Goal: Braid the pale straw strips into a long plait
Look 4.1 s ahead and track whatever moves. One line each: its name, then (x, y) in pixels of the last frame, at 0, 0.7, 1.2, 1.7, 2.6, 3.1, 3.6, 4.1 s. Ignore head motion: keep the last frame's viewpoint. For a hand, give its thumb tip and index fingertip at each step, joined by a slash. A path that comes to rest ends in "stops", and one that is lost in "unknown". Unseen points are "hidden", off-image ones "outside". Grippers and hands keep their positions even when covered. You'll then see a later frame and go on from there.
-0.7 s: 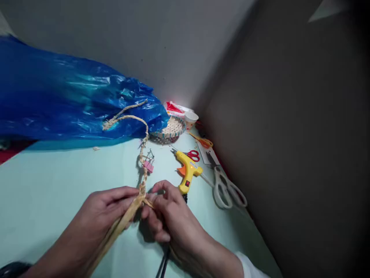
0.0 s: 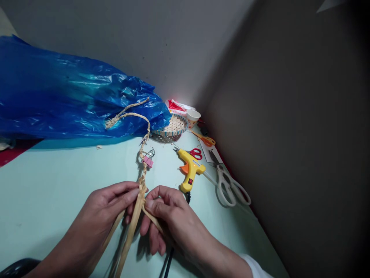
right hand: (142, 200)/(145, 207) (152, 195)/(150, 193) (147, 211)/(145, 215) (148, 228)/(141, 231) unknown

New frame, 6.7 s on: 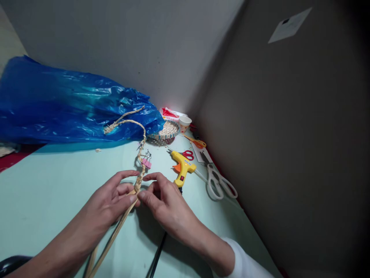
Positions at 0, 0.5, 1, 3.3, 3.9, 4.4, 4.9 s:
pale straw plait with loose strips: (139, 181) (143, 181) (140, 179) (139, 182) (131, 176) (127, 167) (130, 160)
pink binder clip: (146, 163) (146, 163) (146, 163) (146, 163) (141, 163) (141, 157) (146, 153)
left hand: (144, 188)/(140, 174) (133, 196)/(131, 206) (136, 211)/(136, 228) (146, 201)/(141, 209) (127, 193)/(123, 207) (115, 179)/(111, 190) (123, 168)/(117, 176)
right hand: (140, 192)/(138, 185) (140, 193)/(142, 201) (141, 193)/(137, 202) (144, 190)/(146, 209) (144, 158)/(149, 160) (142, 152)/(144, 155) (140, 150)/(151, 149)

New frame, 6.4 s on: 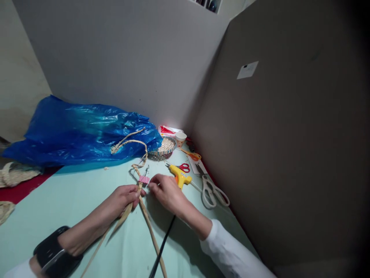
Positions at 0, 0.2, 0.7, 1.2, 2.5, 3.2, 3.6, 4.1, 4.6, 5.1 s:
pale straw plait with loose strips: hidden (140, 187) (142, 190) (142, 187) (144, 186) (151, 181) (149, 183) (145, 186) (140, 181) (143, 182)
right hand: (149, 184)/(148, 186) (142, 192)/(139, 197) (141, 196)/(142, 206) (141, 205)/(134, 211) (142, 199)/(139, 213) (150, 192)/(149, 204) (148, 195)/(145, 208) (149, 201)/(146, 189) (148, 208)/(143, 209) (137, 225)/(136, 214)

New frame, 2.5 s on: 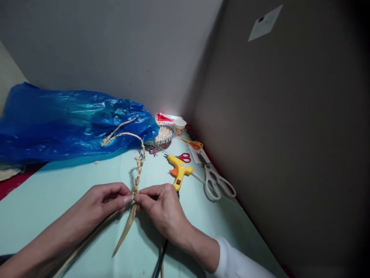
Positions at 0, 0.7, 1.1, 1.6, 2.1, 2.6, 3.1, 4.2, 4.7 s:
pale straw plait with loose strips: (137, 181) (145, 176) (142, 177) (139, 181) (133, 176) (136, 176) (127, 170) stops
pink binder clip: (153, 151) (153, 151) (153, 151) (153, 151) (153, 151) (153, 151) (153, 151) (149, 167) (146, 174)
right hand: (135, 196)/(132, 212) (143, 187)/(143, 202) (141, 192)/(137, 207) (143, 197)/(140, 185) (143, 206)/(137, 207) (130, 225)/(129, 212) (125, 211)/(131, 207) (156, 163)/(151, 165) (147, 185)/(142, 182)

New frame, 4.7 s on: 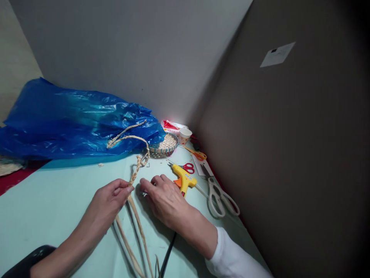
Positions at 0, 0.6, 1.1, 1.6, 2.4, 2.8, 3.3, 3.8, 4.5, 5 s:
pale straw plait with loose strips: (134, 176) (138, 177) (137, 178) (135, 176) (142, 180) (142, 181) (142, 182) (146, 179) (138, 182) (130, 178)
pink binder clip: (151, 182) (147, 193) (140, 191) (146, 186) (148, 187) (145, 190) (147, 187) (147, 188) (145, 180) (138, 174)
left hand: (138, 186)/(132, 191) (142, 188)/(135, 194) (142, 187)/(136, 193) (139, 188)/(133, 190) (140, 190)/(138, 191) (140, 191)/(141, 192) (139, 191)/(143, 185) (140, 195)/(146, 186) (141, 189)/(139, 184) (133, 184)/(130, 177)
right hand: (150, 194)/(146, 190) (147, 184)/(145, 184) (139, 192)/(140, 186) (154, 186)/(148, 183) (154, 184)/(150, 183) (150, 187)/(146, 186) (152, 185)/(149, 186) (152, 185)/(149, 187) (150, 190)/(141, 182) (156, 173)/(153, 177)

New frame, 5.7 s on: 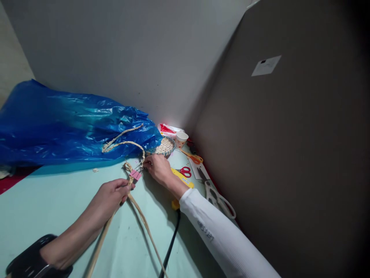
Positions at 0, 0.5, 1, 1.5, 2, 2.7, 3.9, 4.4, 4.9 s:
pale straw plait with loose strips: (131, 179) (132, 189) (130, 189) (129, 188) (125, 184) (127, 180) (135, 194) (136, 198) (135, 198)
pink binder clip: (135, 175) (138, 182) (136, 183) (136, 184) (132, 178) (133, 176) (139, 185) stops
left hand: (137, 185)/(134, 188) (137, 195)/(134, 200) (134, 194)/(132, 198) (133, 193)/(130, 196) (129, 189)/(128, 190) (131, 187)/(130, 189) (139, 203)/(135, 193) (132, 207)/(127, 220) (128, 231)/(135, 231)
right hand: (147, 165)/(143, 167) (151, 170)/(143, 171) (147, 175)/(139, 175) (147, 182)/(148, 184) (150, 172)/(151, 175) (150, 167)/(145, 168) (133, 206)/(131, 212) (137, 211)/(137, 217) (136, 211)/(135, 216)

